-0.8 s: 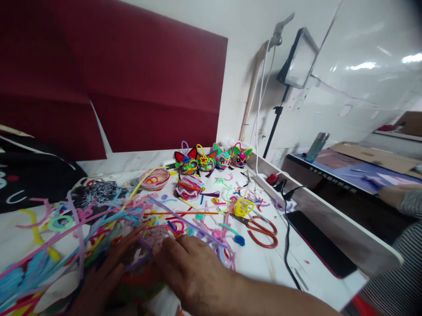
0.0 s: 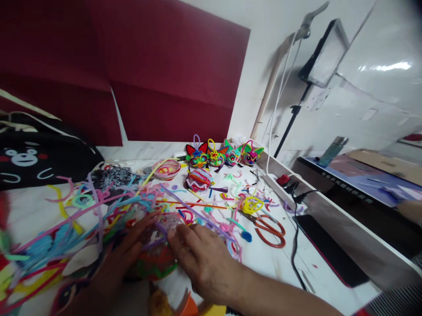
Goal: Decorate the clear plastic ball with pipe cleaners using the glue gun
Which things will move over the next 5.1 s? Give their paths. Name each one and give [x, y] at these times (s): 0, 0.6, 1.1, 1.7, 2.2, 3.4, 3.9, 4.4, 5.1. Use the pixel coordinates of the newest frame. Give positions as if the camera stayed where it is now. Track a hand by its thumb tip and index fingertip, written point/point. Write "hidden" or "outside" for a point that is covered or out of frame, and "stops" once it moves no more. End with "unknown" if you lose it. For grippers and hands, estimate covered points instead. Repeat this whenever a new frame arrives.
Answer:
clear plastic ball decorated with pipe cleaners: [157, 248] [160, 249] [160, 250] [159, 250] [161, 249] [160, 251] [160, 252] [163, 250] [167, 253]
right hand: [184, 255]/[170, 235] [187, 257]/[170, 236] [189, 256]/[170, 232] [191, 255]/[169, 232] [185, 256]/[174, 227] [157, 248]/[176, 217] [159, 247]/[178, 215] [161, 249]/[179, 218] [168, 256]/[183, 221]

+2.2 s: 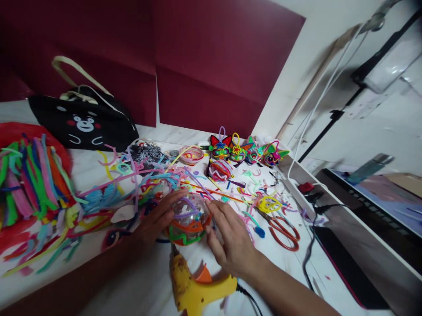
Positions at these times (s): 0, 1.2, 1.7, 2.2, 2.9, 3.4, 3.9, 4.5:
left hand: [173, 211]/[185, 194] [175, 215]/[188, 196] [173, 209]/[185, 190] [175, 206]/[185, 191] [179, 212]/[189, 196] [182, 216]/[191, 197] [181, 213]/[189, 196] [182, 212]/[189, 194]
right hand: [209, 230]/[205, 203] [186, 218]/[201, 196] [189, 217]/[202, 195] [189, 219]/[203, 198] [195, 226]/[207, 201] [198, 233]/[210, 201] [224, 306]/[204, 281] [216, 312]/[196, 273]

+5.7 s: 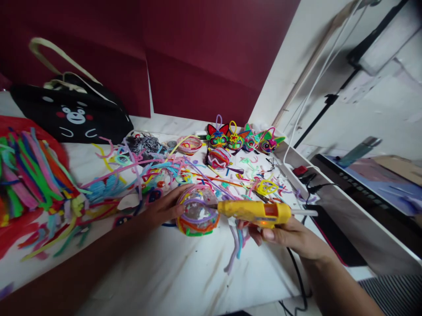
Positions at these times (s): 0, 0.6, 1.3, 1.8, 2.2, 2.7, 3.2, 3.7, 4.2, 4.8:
yellow hot glue gun: [257, 212] [241, 194] [233, 188] [235, 209] [227, 226] [222, 235] [215, 238] [216, 239] [215, 239] [214, 236]
right hand: [264, 237]/[245, 233] [251, 210]/[253, 223] [245, 200]/[251, 217] [245, 232]/[236, 234] [234, 251]/[228, 242] [231, 254]/[217, 234] [229, 255]/[223, 247] [230, 252]/[225, 248] [231, 252]/[229, 246] [232, 261]/[229, 247]

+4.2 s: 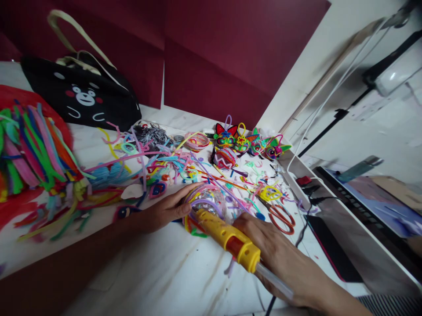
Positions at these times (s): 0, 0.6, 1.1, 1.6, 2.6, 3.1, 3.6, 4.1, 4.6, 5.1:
yellow hot glue gun: [228, 239] [229, 236] [227, 240] [227, 241] [231, 236] [230, 240] [230, 243] [239, 244] [240, 279] [218, 270]
right hand: [245, 254]/[239, 248] [249, 264]/[241, 249] [240, 252]/[234, 248] [240, 256]/[234, 250] [243, 250]/[237, 245] [241, 255]/[235, 249] [241, 256]/[237, 250] [245, 261]/[234, 240] [249, 294]/[233, 258] [226, 286]/[218, 259]

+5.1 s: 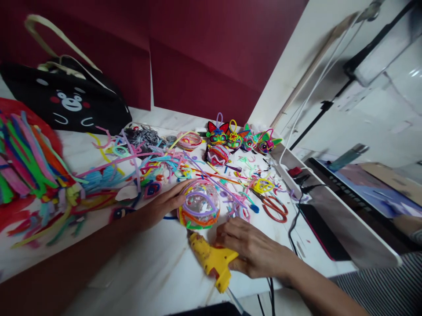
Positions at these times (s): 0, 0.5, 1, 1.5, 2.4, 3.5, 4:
left hand: [187, 195]/[196, 180] [188, 195]/[196, 180] [188, 195]/[197, 181] [186, 195]/[196, 180] [186, 197]/[196, 182] [182, 200]/[194, 184] [182, 200]/[190, 197]
right hand: [221, 273]/[213, 250] [226, 273]/[215, 245] [201, 226]/[196, 200] [195, 225]/[190, 199] [195, 215]/[191, 198] stops

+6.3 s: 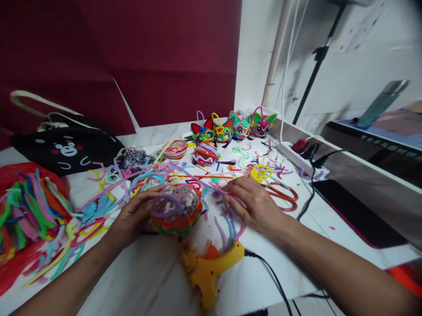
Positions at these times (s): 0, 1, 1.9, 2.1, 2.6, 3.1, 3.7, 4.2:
clear plastic ball decorated with pipe cleaners: [176, 211] [176, 209] [177, 209] [177, 209] [176, 210] [178, 213] [176, 216] [170, 219]
light purple pipe cleaner: [201, 181] [204, 183] [205, 183] [225, 163] [240, 151] [216, 173] [197, 203] hidden
left hand: [153, 205]/[158, 197] [155, 203]/[157, 195] [157, 203]/[159, 194] [157, 202]/[159, 193] [156, 201]/[162, 195] [155, 205]/[163, 197] [154, 207]/[166, 199] [154, 209]/[167, 200]
right hand: [226, 197]/[222, 193] [229, 199]/[230, 203] [233, 191]/[227, 191] [248, 172]/[241, 165] [248, 168]/[250, 162] [228, 193]/[228, 184] [207, 211]/[200, 203] [161, 221]/[160, 205]

